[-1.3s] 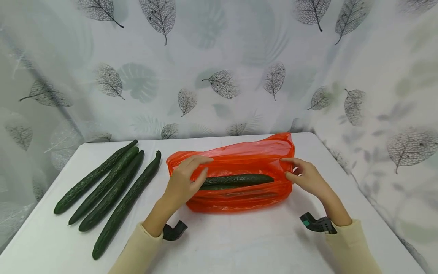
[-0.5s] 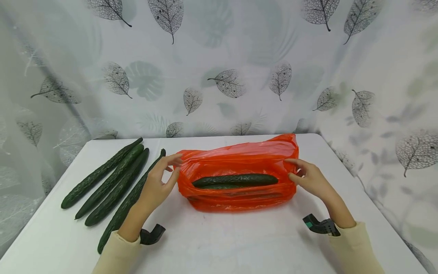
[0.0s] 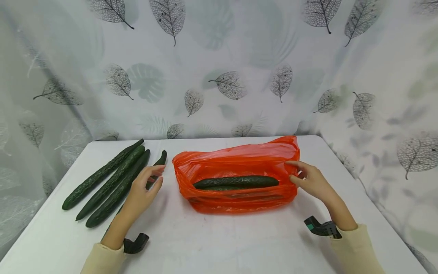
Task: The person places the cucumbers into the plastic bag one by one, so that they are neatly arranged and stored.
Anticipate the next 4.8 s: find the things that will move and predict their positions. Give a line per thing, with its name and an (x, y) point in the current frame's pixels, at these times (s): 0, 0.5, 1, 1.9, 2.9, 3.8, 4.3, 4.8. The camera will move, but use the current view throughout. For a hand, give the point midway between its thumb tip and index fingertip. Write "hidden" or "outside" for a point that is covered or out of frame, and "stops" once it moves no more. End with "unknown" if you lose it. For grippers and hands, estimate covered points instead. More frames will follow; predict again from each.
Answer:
curved green cucumber: (137, 196) (137, 196) (138, 191) (141, 191) (137, 190) (135, 181) (140, 172) (149, 161)
left hand: (165, 173) (153, 177) (153, 180) (153, 183) (150, 180) (150, 171) (154, 163) (162, 152)

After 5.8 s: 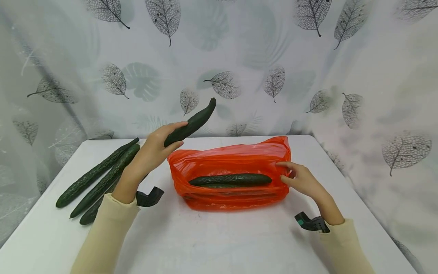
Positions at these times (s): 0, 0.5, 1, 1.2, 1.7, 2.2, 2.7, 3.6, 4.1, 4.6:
curved green cucumber: (171, 139) (187, 134) (204, 131) (211, 130) (222, 132) (229, 135) (227, 143) (229, 157) (230, 163) (229, 166)
left hand: (186, 134) (204, 130) (220, 129) (226, 128) (239, 130) (245, 135) (242, 144) (241, 159) (241, 166) (239, 169)

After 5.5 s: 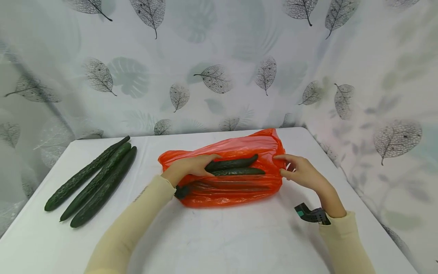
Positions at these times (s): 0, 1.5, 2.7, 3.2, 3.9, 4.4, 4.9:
left hand: (221, 168) (195, 185) (153, 170) (136, 168) (109, 174) (110, 179) (111, 184)
right hand: (279, 166) (274, 168) stops

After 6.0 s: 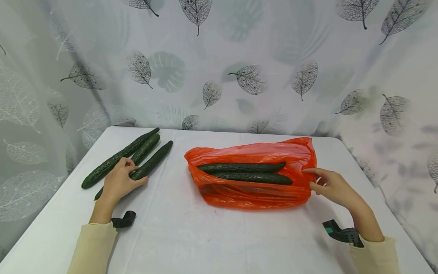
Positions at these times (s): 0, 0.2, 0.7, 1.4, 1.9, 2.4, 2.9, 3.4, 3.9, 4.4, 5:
thick dark green cucumber: (138, 174) (139, 174) (141, 169) (154, 162) (175, 154) (199, 147) (221, 148) (236, 155) (245, 161) (256, 166) (256, 175)
left hand: (143, 174) (146, 173) (150, 167) (160, 161) (179, 153) (199, 149) (220, 150) (236, 156) (245, 162) (257, 166) (258, 174)

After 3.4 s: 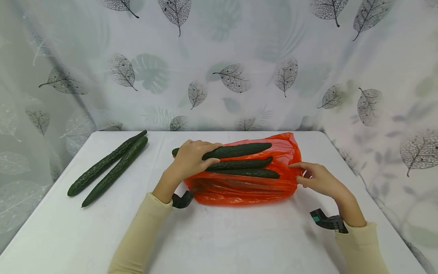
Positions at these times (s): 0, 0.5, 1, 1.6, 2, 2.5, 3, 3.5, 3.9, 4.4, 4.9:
thick dark green cucumber: (222, 152) (231, 158) (242, 162) (242, 171) (241, 172) stops
left hand: (223, 154) (232, 159) (243, 162) (245, 170) (243, 174) (242, 177) (237, 178) (229, 176) (223, 171) (217, 166) (199, 155)

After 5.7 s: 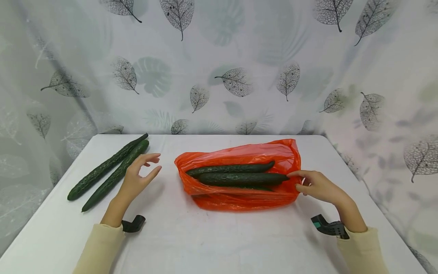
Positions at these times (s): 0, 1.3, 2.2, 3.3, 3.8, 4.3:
tapered green cucumber: (116, 176) (116, 176) (118, 173) (122, 169) (130, 163) (144, 158)
left hand: (162, 163) (125, 166) (123, 170) (128, 164) (136, 159) (150, 155)

